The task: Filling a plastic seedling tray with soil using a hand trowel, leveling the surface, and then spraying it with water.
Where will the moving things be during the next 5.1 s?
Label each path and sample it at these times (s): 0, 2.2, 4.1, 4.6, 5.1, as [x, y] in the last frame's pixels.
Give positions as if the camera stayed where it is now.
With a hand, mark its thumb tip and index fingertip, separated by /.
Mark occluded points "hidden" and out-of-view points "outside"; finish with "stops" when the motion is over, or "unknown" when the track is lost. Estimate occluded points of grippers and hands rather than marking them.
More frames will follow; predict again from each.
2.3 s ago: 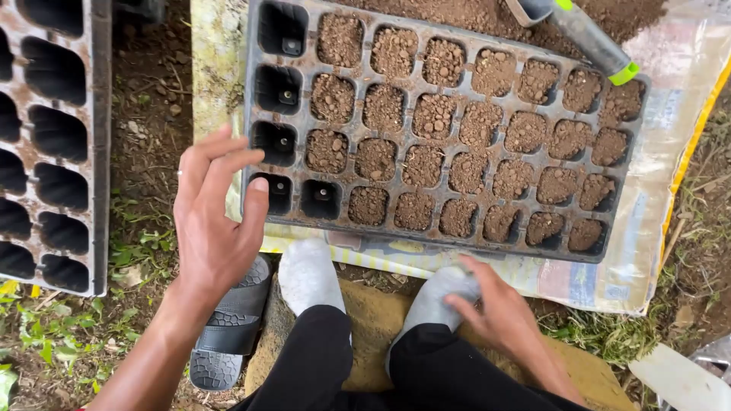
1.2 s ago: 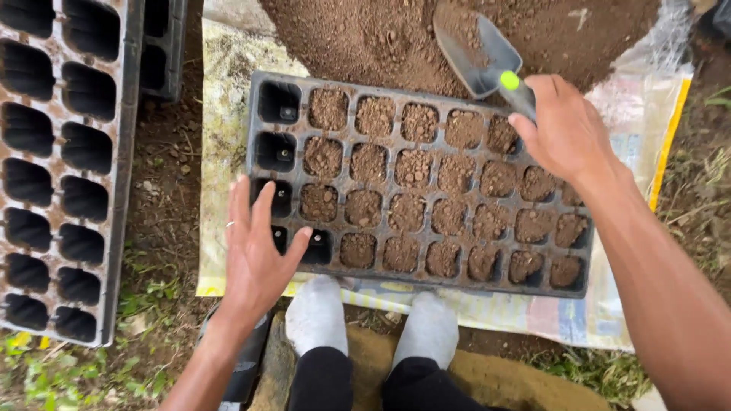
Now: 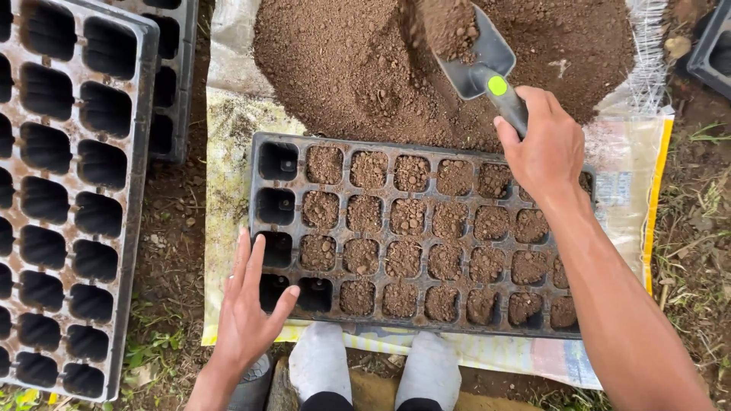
grey hand trowel with green accents: [489, 75] [507, 112] [455, 136] stops
left hand: [296, 285]/[260, 234] [249, 379]/[234, 281] unknown
right hand: [502, 121]/[516, 94] [509, 165]/[524, 144] outside outside [555, 407]/[580, 392]

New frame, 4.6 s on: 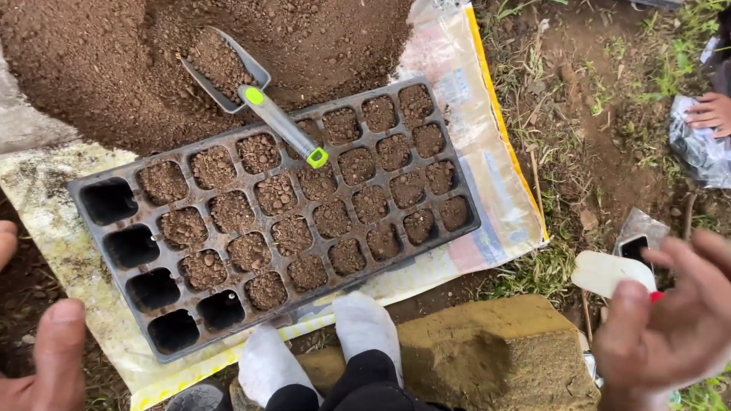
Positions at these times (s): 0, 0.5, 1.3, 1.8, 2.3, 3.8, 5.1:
grey hand trowel with green accents: [251, 96] [251, 96] [244, 93] [289, 32] [479, 175] [534, 264] [540, 230]
black seedling tray mostly filled with soil: [290, 215] [290, 215] [290, 215] [290, 215] [298, 210] [288, 187] [286, 194]
right hand: [609, 262]/[629, 249] [466, 293]/[480, 271] [285, 140]/[290, 128] [346, 42]/[351, 45] [485, 211]/[499, 214] [559, 282]/[563, 279] [575, 212]/[562, 205]

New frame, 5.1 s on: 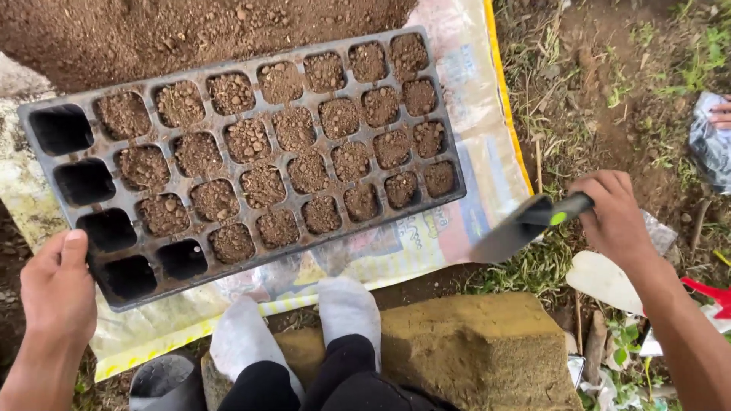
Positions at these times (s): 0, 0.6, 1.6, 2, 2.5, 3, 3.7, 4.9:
grey hand trowel with green accents: [539, 219] [498, 212] [498, 249] [454, 247] [428, 239] [517, 239] [527, 199] [622, 127]
left hand: [74, 231]/[91, 231] [77, 229]/[104, 248] [76, 244]/[81, 231] [79, 245]/[88, 234] [81, 245]/[83, 237] [87, 242]/[83, 231] [105, 238]/[101, 239] [68, 250]/[97, 248]
right hand: [580, 203]/[566, 195] [550, 214]/[545, 206] [552, 239]/[541, 234] [521, 238]/[508, 234] [502, 244]/[489, 234] [583, 244]/[565, 232] [581, 221]/[572, 212] [580, 207]/[596, 207]

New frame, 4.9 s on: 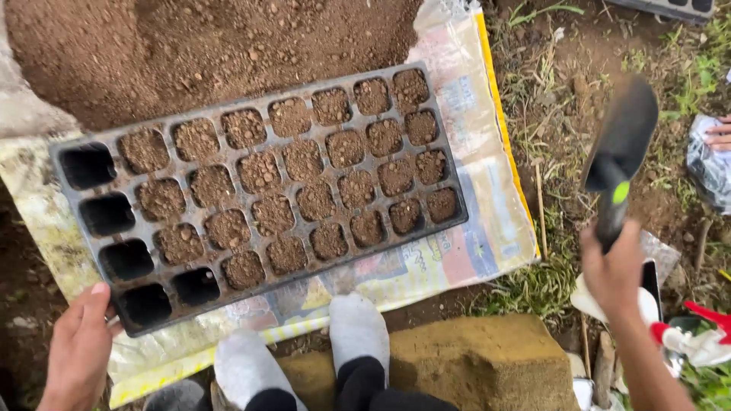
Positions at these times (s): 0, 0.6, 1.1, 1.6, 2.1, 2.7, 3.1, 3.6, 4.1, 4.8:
grey hand trowel with green accents: [617, 166] [521, 197] [503, 224] [615, 201] [555, 193] [575, 175] [582, 157] [614, 228] [486, 305] [529, 262]
left hand: [98, 291]/[122, 287] [85, 275]/[90, 280] [130, 285]/[120, 284] [121, 290]/[132, 288] [98, 299]/[104, 286] [70, 296]/[91, 276] [53, 305]/[59, 293] [47, 309]/[70, 291] [50, 306]/[100, 283] [57, 308]/[100, 286]
right hand: [582, 241]/[597, 241] [535, 248]/[547, 246] [519, 280]/[534, 278] [598, 272]/[603, 275] [513, 255]/[518, 256] [567, 232]/[578, 232] [585, 217]/[604, 218] [587, 251]/[596, 243] [553, 282]/[527, 274] [596, 299]/[593, 292]

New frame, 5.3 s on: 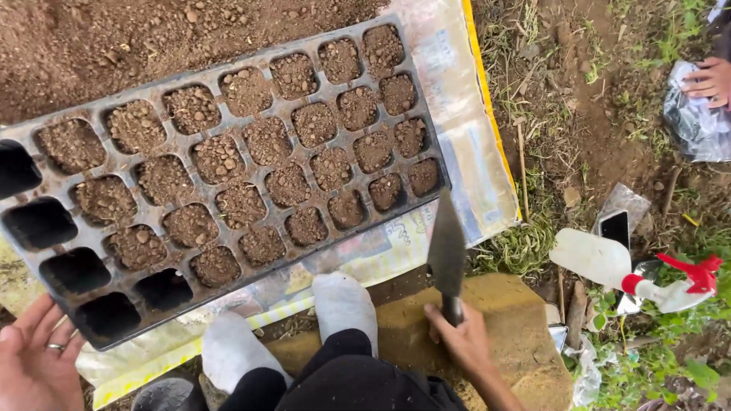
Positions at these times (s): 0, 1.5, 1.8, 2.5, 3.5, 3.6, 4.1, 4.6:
grey hand trowel with green accents: [447, 263] [449, 288] [410, 290] [426, 303] [414, 273] [434, 270] outside outside
left hand: [10, 325]/[48, 293] [42, 322]/[52, 299] [46, 338]/[59, 313] [65, 324]/[57, 298] [45, 317]/[39, 290] [46, 312]/[26, 282] [74, 303]/[29, 284] [72, 299]/[25, 282]
right hand: [427, 307]/[436, 319] [448, 348]/[452, 342] [424, 328]/[435, 329] [428, 337]/[436, 335] [397, 294]/[401, 287] [418, 313]/[425, 301] [366, 12]/[386, 7] [261, 29]/[287, 28]

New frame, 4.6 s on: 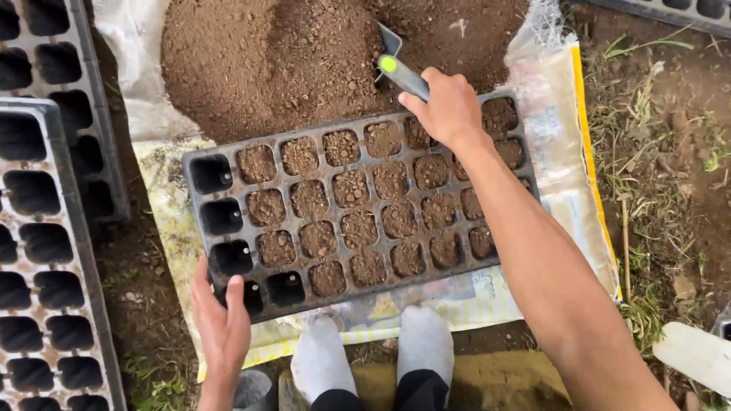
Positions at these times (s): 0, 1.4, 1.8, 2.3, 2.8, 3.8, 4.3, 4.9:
grey hand trowel with green accents: [388, 62] [424, 87] [351, 180] [341, 242] [323, 250] [308, 247] [302, 254] [305, 260]
left hand: [232, 276]/[202, 256] [234, 302]/[213, 273] [211, 319]/[207, 291] [210, 330]/[204, 302] [213, 329]/[201, 302] [192, 340]/[196, 307] [191, 338]/[193, 306] [188, 334]/[191, 301]
right hand: [405, 97]/[424, 97] [451, 134]/[465, 138] [405, 210]/[414, 200] [397, 247]/[397, 233] [374, 255]/[371, 230] [362, 259]/[358, 235] [356, 263]/[350, 244] [358, 271]/[356, 249]

